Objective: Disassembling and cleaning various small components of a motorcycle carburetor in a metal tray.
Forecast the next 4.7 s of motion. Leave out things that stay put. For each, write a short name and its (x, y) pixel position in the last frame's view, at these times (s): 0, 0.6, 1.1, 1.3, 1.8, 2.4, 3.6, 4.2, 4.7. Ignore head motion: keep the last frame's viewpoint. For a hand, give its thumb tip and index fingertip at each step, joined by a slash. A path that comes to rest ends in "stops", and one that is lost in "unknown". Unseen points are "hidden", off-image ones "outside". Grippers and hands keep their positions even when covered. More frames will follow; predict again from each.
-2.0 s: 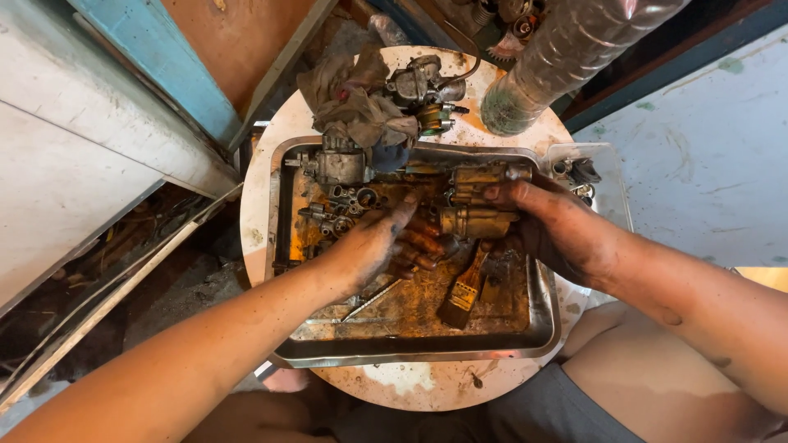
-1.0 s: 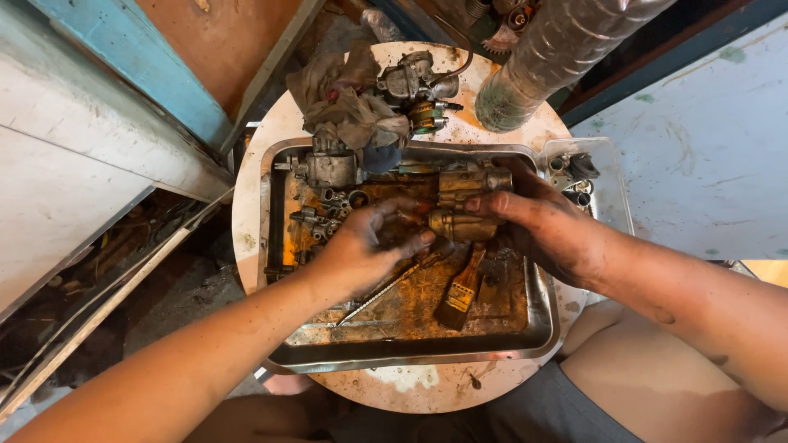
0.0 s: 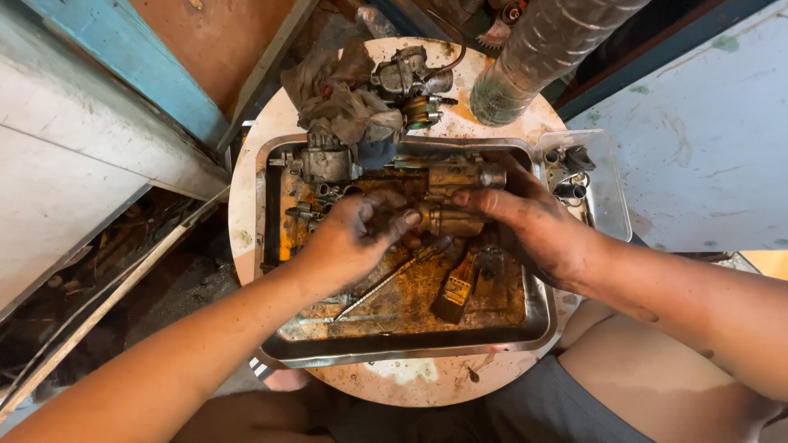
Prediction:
grimy metal carburetor body: (458, 202) (470, 201) (464, 198) (465, 195) (453, 204) (432, 181) (429, 195) (439, 254) (405, 240)
left hand: (408, 226)/(408, 213) (415, 235)/(419, 215) (421, 229)/(420, 189) (427, 244)/(425, 181) (462, 270)/(449, 162) (415, 170)/(428, 150) (418, 166)/(432, 196) (435, 309)/(453, 196) (394, 223)/(379, 213)
right hand: (445, 196)/(487, 146) (469, 191)/(458, 182) (472, 192)/(451, 194) (477, 171)/(447, 184) (491, 177)/(452, 205) (488, 226)/(490, 227) (473, 207)/(464, 208) (484, 236)/(468, 248) (470, 180)/(462, 187)

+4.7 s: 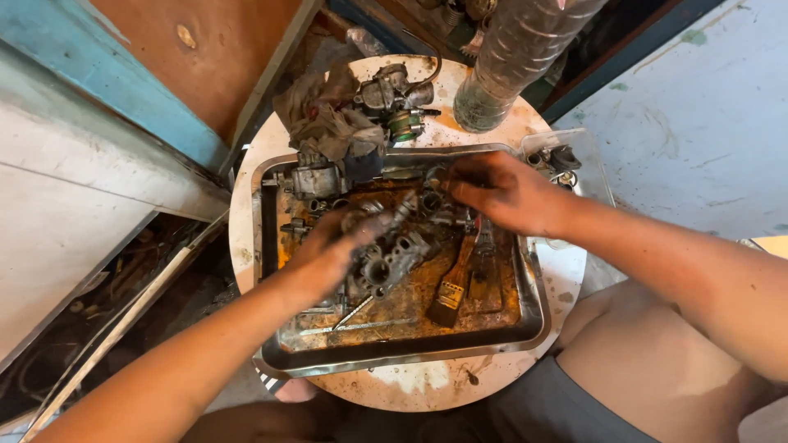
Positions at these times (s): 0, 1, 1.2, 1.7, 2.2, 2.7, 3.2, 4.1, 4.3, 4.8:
grimy metal carburetor body: (388, 250) (381, 225) (369, 218) (385, 247) (410, 264) (404, 248) (400, 257) stops
long wooden-handled screwdriver: (355, 310) (355, 310) (402, 269) (441, 265) (502, 219) (512, 177) (494, 159) (457, 175) (453, 177) (489, 215)
left hand: (372, 234)/(365, 226) (406, 240)/(386, 210) (394, 229)/(372, 201) (390, 280)/(381, 231) (403, 296)/(404, 233) (391, 277)/(396, 214) (426, 246)/(428, 206) (429, 208)/(432, 176) (417, 207)/(424, 188) (431, 256)/(456, 241)
right hand: (444, 189)/(440, 196) (478, 271)/(429, 246) (478, 264)/(428, 248) (477, 279)/(451, 266) (518, 214)/(498, 190) (563, 145)/(537, 141) (547, 139)/(531, 109) (485, 172)/(475, 151) (508, 145)/(469, 148) (531, 158)/(482, 161)

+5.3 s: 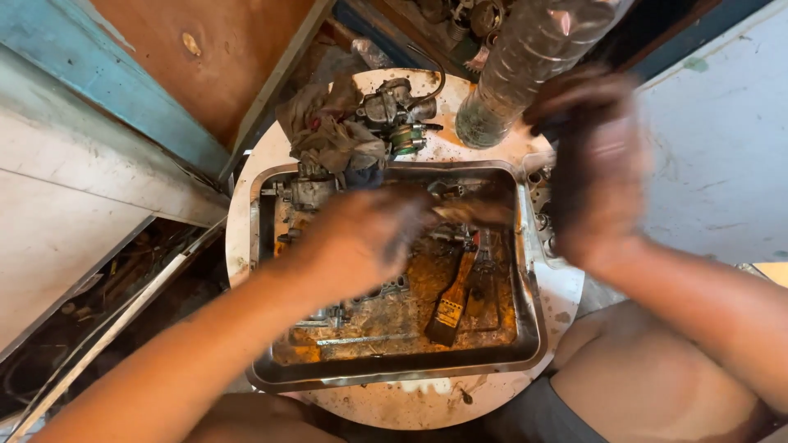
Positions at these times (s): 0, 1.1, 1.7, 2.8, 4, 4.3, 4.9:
grimy metal carburetor body: (384, 283) (372, 265) (391, 274) (393, 273) (386, 277) stops
long wooden-handled screwdriver: (453, 213) (431, 217) (449, 213) (441, 226) (416, 267) (418, 262) (419, 260)
left hand: (400, 228)/(431, 223) (335, 302)/(386, 222) (382, 313)/(386, 234) (367, 307)/(384, 237) (378, 319)/(379, 245) (374, 317)/(375, 254) (372, 313)/(376, 249)
right hand: (604, 102)/(562, 109) (439, 210)/(437, 181) (448, 196)/(459, 173) (435, 206)/(445, 187) (426, 298)/(430, 237) (414, 292)/(453, 243) (415, 281)/(447, 236)

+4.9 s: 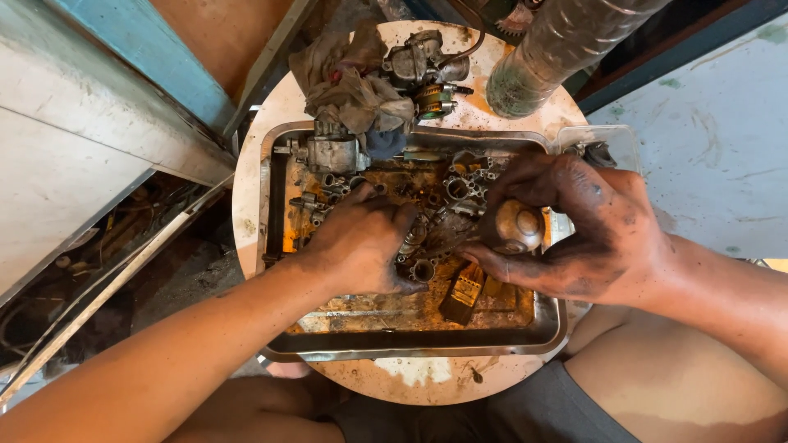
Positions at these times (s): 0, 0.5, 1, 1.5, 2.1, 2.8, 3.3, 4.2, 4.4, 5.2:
long wooden-handled screwdriver: (480, 236) (477, 239) (475, 241) (477, 240) (473, 242) (462, 254) (465, 275) (465, 277) (462, 274) (464, 292)
left hand: (395, 288)/(403, 220) (400, 288)/(406, 215) (397, 290)/(407, 214) (410, 293)/(408, 215) (392, 288)/(406, 207) (412, 296)/(408, 221) (408, 296)/(411, 217) (395, 293)/(409, 223) (402, 296)/(410, 216) (390, 286)/(412, 212)
right hand: (471, 260)/(520, 211) (469, 263)/(523, 217) (464, 273)/(514, 220) (469, 270)/(514, 217) (465, 275)/(511, 222) (487, 294)/(510, 272) (491, 310)/(488, 292) (504, 304)/(486, 303) (478, 317)/(491, 296) (488, 326)/(468, 302)

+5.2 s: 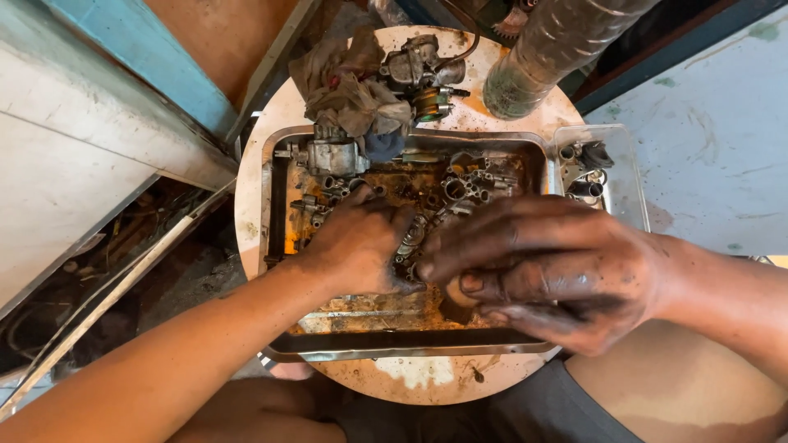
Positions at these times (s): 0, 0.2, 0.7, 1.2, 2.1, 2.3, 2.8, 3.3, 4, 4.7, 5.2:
long wooden-handled screwdriver: (456, 284) (457, 275) (447, 283) (446, 251) (450, 249) (448, 235) (475, 211) (493, 181) (464, 201) (456, 214) (459, 214)
left hand: (389, 285)/(410, 212) (409, 296)/(406, 219) (386, 287)/(409, 217) (391, 289)/(407, 216) (416, 298)/(409, 219) (416, 295)/(409, 217) (394, 296)/(406, 216) (422, 255)/(450, 231) (406, 257)/(437, 234) (403, 261)/(432, 238) (408, 259)/(435, 242)
right hand: (480, 318)/(460, 293) (487, 313)/(472, 283) (478, 316)/(455, 287) (477, 284)/(472, 256) (466, 283)/(489, 259) (485, 275)/(477, 252) (500, 237)/(519, 179) (530, 198)/(581, 132) (490, 230)/(516, 168) (474, 256)/(492, 203) (476, 242)/(513, 216)

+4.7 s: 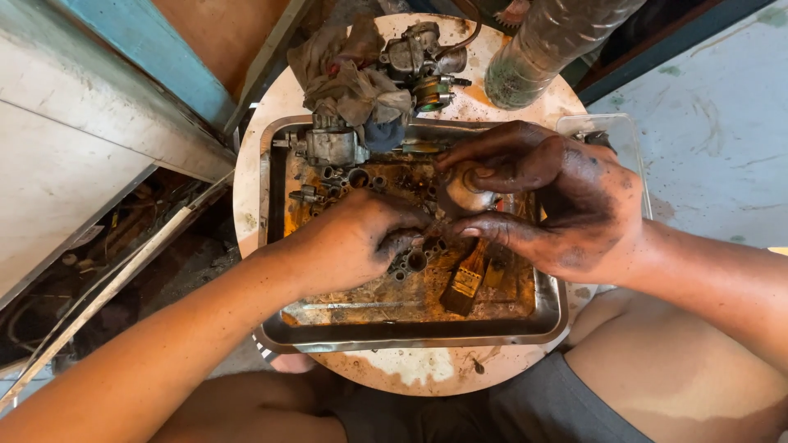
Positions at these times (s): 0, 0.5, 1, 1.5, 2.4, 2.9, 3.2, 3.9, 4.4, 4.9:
long wooden-handled screwdriver: (453, 203) (456, 203) (458, 214) (448, 206) (445, 218) (451, 217) (452, 213) (443, 209) (446, 237) (444, 241)
left hand: (400, 252)/(429, 230) (406, 251)/(433, 233) (404, 255)/(438, 240) (390, 255)/(437, 234) (395, 256)/(432, 244) (388, 265)/(426, 246) (389, 263)/(439, 234) (395, 256)/(429, 242) (383, 252)/(434, 245) (398, 253)/(426, 252)
right hand: (471, 244)/(489, 189) (473, 230)/(510, 203) (457, 263)/(487, 205) (455, 238)/(469, 189) (474, 244)/(478, 221) (444, 263)/(489, 205) (445, 256)/(491, 201) (454, 243)/(479, 208) (476, 258)/(494, 249) (510, 255)/(474, 244)

